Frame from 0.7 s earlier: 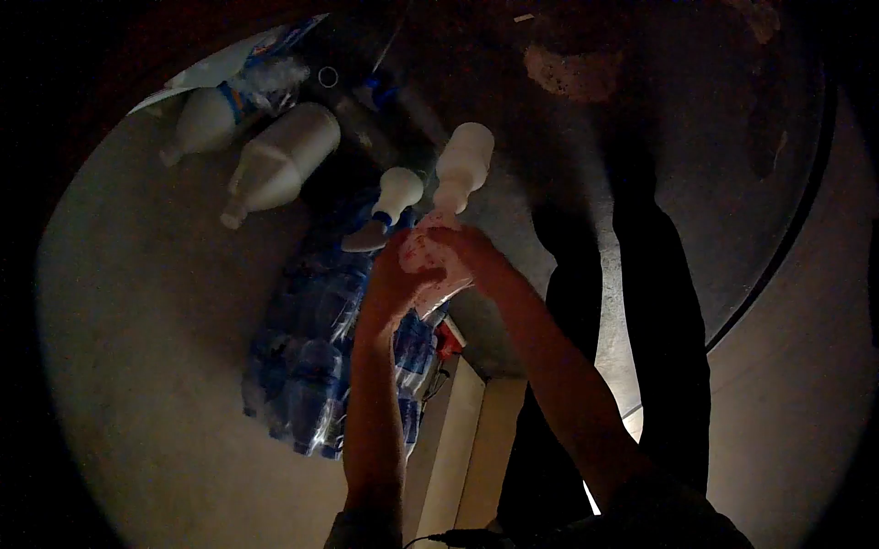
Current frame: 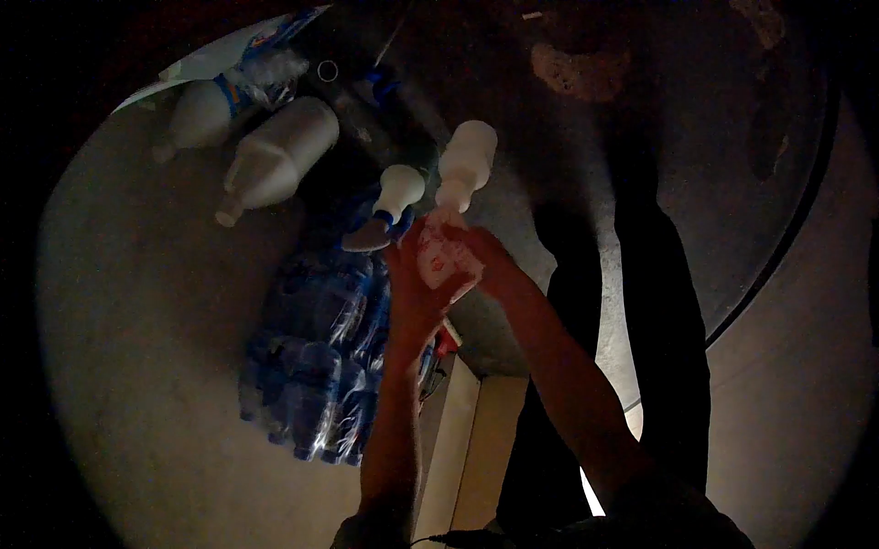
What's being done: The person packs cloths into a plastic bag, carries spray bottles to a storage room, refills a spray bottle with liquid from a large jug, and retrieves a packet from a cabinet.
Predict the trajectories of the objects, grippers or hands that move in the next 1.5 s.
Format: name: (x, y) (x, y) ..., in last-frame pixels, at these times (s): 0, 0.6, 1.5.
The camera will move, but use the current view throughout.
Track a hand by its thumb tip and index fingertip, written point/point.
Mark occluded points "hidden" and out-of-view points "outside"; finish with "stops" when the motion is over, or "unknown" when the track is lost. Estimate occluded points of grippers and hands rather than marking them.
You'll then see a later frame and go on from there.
left hand: (471, 274)/(427, 222) (449, 263)/(430, 222) (449, 259)/(454, 231)

